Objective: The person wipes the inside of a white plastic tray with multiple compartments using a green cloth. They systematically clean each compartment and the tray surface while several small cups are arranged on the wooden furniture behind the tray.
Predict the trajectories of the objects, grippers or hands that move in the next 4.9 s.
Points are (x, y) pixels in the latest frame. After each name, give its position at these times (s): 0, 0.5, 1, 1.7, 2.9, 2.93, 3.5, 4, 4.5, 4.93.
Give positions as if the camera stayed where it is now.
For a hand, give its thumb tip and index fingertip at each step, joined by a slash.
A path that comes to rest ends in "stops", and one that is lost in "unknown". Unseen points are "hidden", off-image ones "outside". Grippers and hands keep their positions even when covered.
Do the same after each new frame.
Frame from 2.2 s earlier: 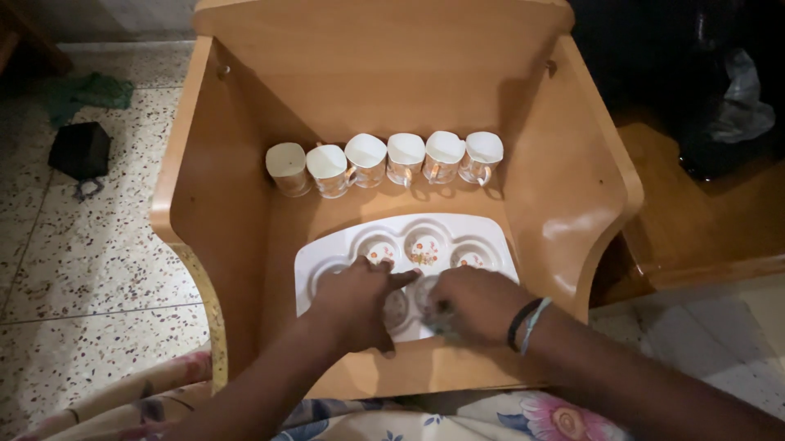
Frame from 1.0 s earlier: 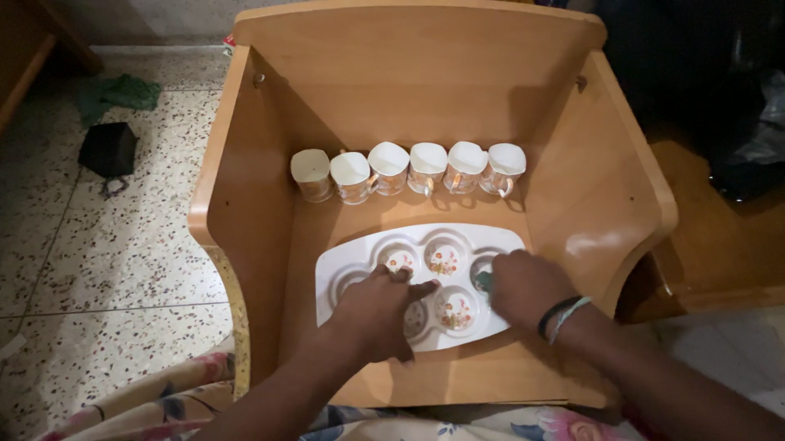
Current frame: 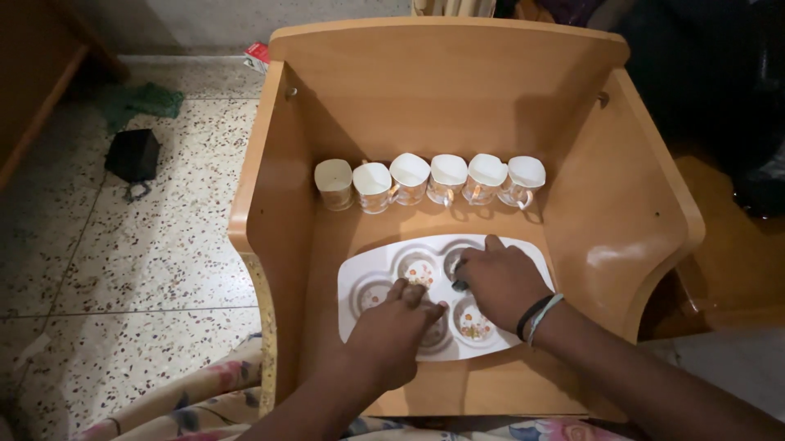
small green wiping cloth: (459, 276) (452, 263) (459, 272) (457, 313) (472, 328) (470, 326) (469, 319) (459, 317) (468, 328) (422, 319)
left hand: (402, 349)/(441, 308) (401, 351)/(438, 307) (399, 352)/(439, 307) (401, 351)/(441, 307) (400, 354)/(439, 308) (399, 354)/(439, 307) (398, 354)/(439, 307) (396, 354)/(439, 306) (395, 350)/(438, 308) (400, 374)/(419, 258)
right hand: (483, 287)/(466, 284) (460, 273)/(453, 263) (483, 273)/(461, 267) (466, 319)/(474, 309) (487, 315)/(479, 308) (487, 315)/(480, 306) (487, 313)/(489, 305) (462, 315)/(464, 307) (480, 334)/(464, 324) (435, 333)/(431, 313)

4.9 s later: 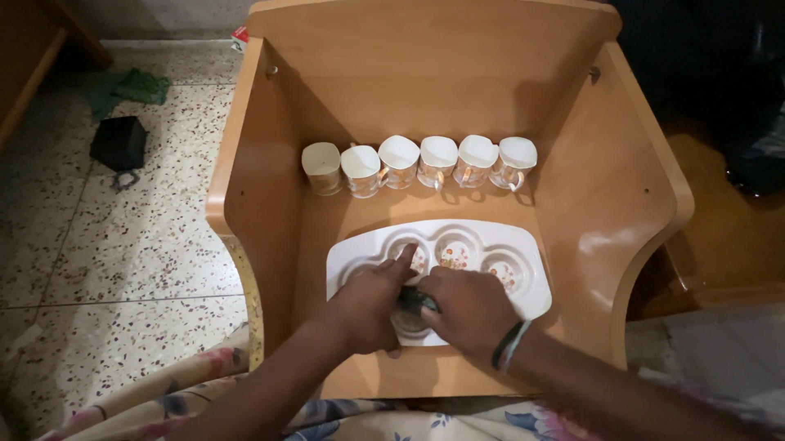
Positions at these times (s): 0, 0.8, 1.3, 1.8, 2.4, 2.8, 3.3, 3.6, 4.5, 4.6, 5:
white plastic tray with floral compartments: (439, 283) (437, 286) (445, 280) (449, 297) (441, 305) (443, 303) (435, 311) (432, 313) (425, 310) (424, 309) (428, 293)
small green wiping cloth: (413, 303) (399, 276) (364, 280) (363, 296) (407, 266) (402, 262) (451, 283) (460, 292) (480, 303) (468, 291) (454, 302)
left hand: (393, 358)/(410, 242) (379, 292)/(388, 243) (349, 270)/(341, 251) (339, 288)/(347, 259) (340, 281)/(349, 247) (353, 285)/(349, 235) (338, 280)/(345, 247) (334, 281)/(324, 263) (340, 295)/(327, 252) (335, 287)/(332, 260) (344, 291)/(332, 247)
right hand: (427, 316)/(423, 297) (402, 292)/(409, 276) (375, 282)/(364, 274) (366, 303)/(367, 300) (404, 267)/(415, 263) (404, 270)/(412, 264) (460, 284)/(470, 270) (470, 293)/(467, 288) (481, 307)/(483, 303) (465, 303)/(474, 295) (472, 308)/(468, 287)

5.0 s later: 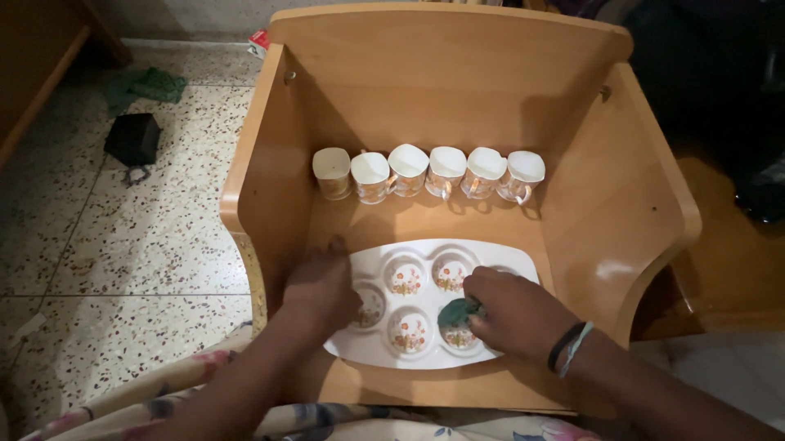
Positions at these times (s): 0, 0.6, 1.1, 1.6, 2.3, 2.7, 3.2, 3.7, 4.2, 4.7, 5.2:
small green wiping cloth: (457, 314) (458, 335) (456, 333) (451, 327) (453, 319) (496, 284) (494, 286) (492, 292) (491, 282) (450, 258) (446, 271)
left hand: (348, 297)/(337, 253) (406, 382)/(430, 277) (401, 387)/(427, 272) (401, 389)/(427, 272) (404, 383)/(417, 283) stops
right hand: (475, 320)/(472, 299) (471, 344)/(454, 333) (466, 338)/(456, 328) (457, 330)/(462, 316) (465, 312)/(463, 307) (506, 286)/(510, 279) (507, 286)/(512, 281) (493, 299)/(498, 296) (503, 285)/(505, 275) (461, 270)/(458, 257) (462, 279)/(462, 272)

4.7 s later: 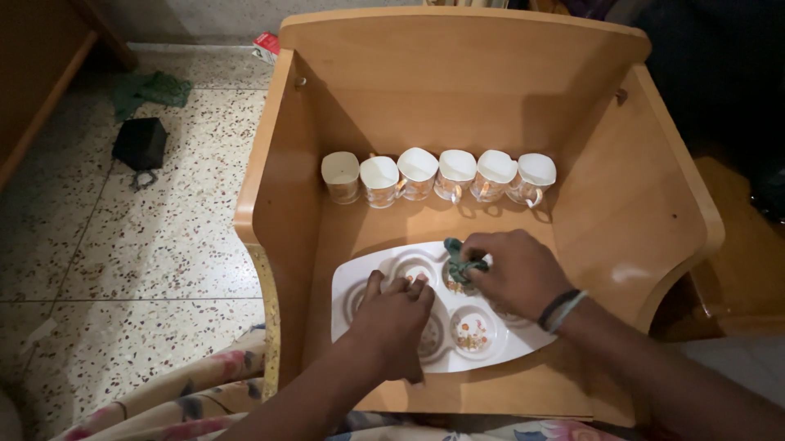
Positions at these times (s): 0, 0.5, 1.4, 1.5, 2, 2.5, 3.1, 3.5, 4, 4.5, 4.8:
white plastic tray with floral compartments: (445, 305) (444, 306) (448, 307) (450, 305) (450, 305) (455, 302) (449, 296) (439, 281) (444, 282) stops
small green wiping cloth: (460, 261) (455, 274) (460, 283) (465, 274) (447, 255) (411, 280) (418, 275) (414, 304) (419, 314) (463, 287) (462, 303)
left hand: (412, 389)/(423, 288) (413, 388)/(422, 288) (416, 379)/(427, 287) (417, 379)/(428, 286) (423, 377)/(424, 282) (397, 363)/(396, 308) (391, 353)/(394, 314) (378, 338)/(377, 273) (365, 327)/(380, 264) (373, 324)/(382, 265) (378, 327)/(381, 271)
right hand: (471, 274)/(467, 260) (472, 282)/(472, 275) (467, 287)/(458, 281) (477, 276)/(472, 274) (455, 256)/(447, 247) (416, 285)/(403, 275) (427, 278)/(417, 270) (431, 313)/(421, 302) (440, 317)/(427, 312) (475, 303)/(476, 296) (467, 308)/(459, 300)

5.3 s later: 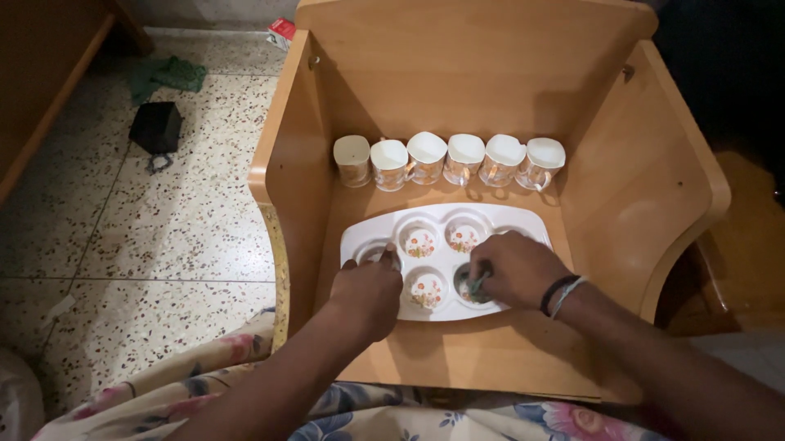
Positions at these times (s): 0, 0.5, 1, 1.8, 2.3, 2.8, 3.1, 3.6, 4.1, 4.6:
white plastic tray with floral compartments: (448, 262) (449, 262) (447, 262) (452, 260) (445, 261) (451, 264) (456, 269) (470, 279) (472, 289) (471, 294)
small green wiping cloth: (476, 284) (464, 281) (472, 284) (467, 276) (467, 288) (418, 296) (434, 275) (395, 291) (395, 293) (441, 240)
left hand: (379, 301)/(385, 248) (375, 293)/(386, 244) (375, 294)/(385, 242) (382, 292)/(388, 243) (380, 296)/(387, 270) (382, 300)/(393, 272) (386, 290)/(400, 280) (369, 267)/(370, 244) (381, 264)/(383, 245) (378, 277)/(379, 261)
right hand: (485, 287)/(478, 281) (475, 283)/(468, 278) (483, 286)/(478, 279) (476, 272)/(470, 266) (476, 286)/(467, 281) (433, 298)/(416, 285) (439, 289)/(437, 276) (411, 296)/(405, 289) (410, 293)/(399, 288) (450, 251)/(447, 243)

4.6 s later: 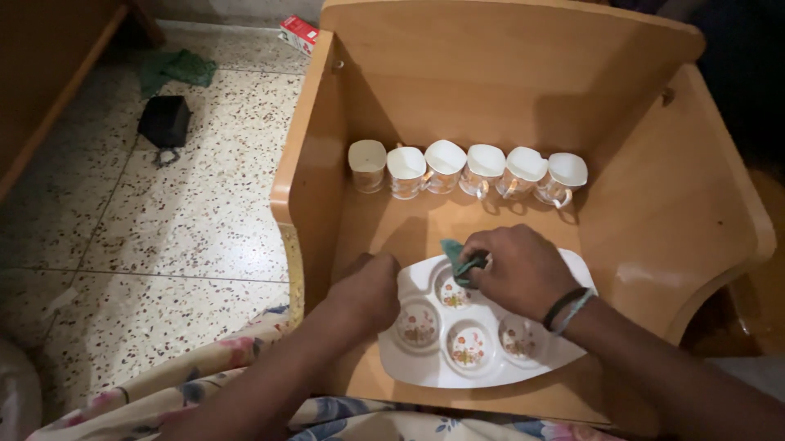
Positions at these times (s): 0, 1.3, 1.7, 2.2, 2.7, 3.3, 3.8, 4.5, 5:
white plastic tray with floral compartments: (489, 316) (466, 311) (458, 298) stops
small green wiping cloth: (461, 260) (487, 319) (502, 300) (466, 322) (463, 309) (470, 303) (472, 287) (465, 324) (473, 318)
left hand: (392, 295)/(393, 277) (385, 295)/(385, 248) (388, 302)/(368, 237) (444, 369)/(457, 279) (453, 367)/(441, 270) (446, 368)/(424, 286) (447, 365)/(425, 283) (449, 369)/(426, 279) (450, 370)/(427, 281)
right hand: (470, 272)/(466, 263) (497, 334)/(484, 314) (512, 321)/(502, 300) (487, 336)/(470, 319) (468, 321)/(473, 318) (479, 328)/(477, 317) (479, 328)/(471, 314) (486, 336)/(474, 330) (488, 325)/(484, 299)

